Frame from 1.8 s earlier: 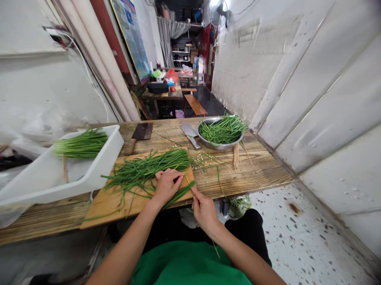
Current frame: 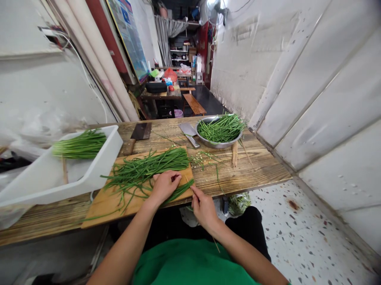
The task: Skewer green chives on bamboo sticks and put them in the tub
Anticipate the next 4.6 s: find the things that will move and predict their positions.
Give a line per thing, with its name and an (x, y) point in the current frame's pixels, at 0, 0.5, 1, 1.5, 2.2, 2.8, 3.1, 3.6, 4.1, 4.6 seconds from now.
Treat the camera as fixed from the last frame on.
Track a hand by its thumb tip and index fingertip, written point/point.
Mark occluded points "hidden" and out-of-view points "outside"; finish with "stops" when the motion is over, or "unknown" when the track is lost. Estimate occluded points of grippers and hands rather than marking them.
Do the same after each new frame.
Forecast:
left hand: (180, 177)/(182, 176) (186, 160)/(190, 157) (179, 170)/(180, 171) (179, 176)/(184, 173) (179, 177)/(184, 174) (175, 172)/(176, 170) (178, 170)/(179, 170) (182, 176)/(184, 175) stops

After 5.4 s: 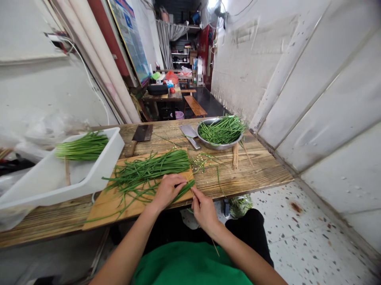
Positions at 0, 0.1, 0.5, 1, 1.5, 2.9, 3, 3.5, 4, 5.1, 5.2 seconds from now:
left hand: (186, 183)/(188, 182) (185, 183)/(187, 183) (180, 173)/(180, 174) (182, 176)/(184, 175) (182, 176)/(184, 176) (180, 179)/(184, 176) (182, 177)/(184, 175) (183, 177)/(186, 176) (183, 178)/(186, 177) (180, 172)/(180, 173) (179, 172)/(180, 173)

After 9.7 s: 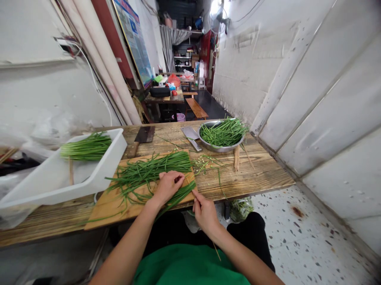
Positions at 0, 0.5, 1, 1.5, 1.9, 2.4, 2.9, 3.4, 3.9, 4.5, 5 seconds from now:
left hand: (184, 179)/(185, 179) (184, 179)/(186, 180) (187, 185)/(190, 186) (180, 173)/(182, 173) (182, 175)/(185, 173) (184, 176)/(185, 177) (183, 178)/(186, 179) (184, 178)/(186, 179) (187, 185)/(189, 185) (184, 173)/(185, 173) (183, 174)/(184, 174)

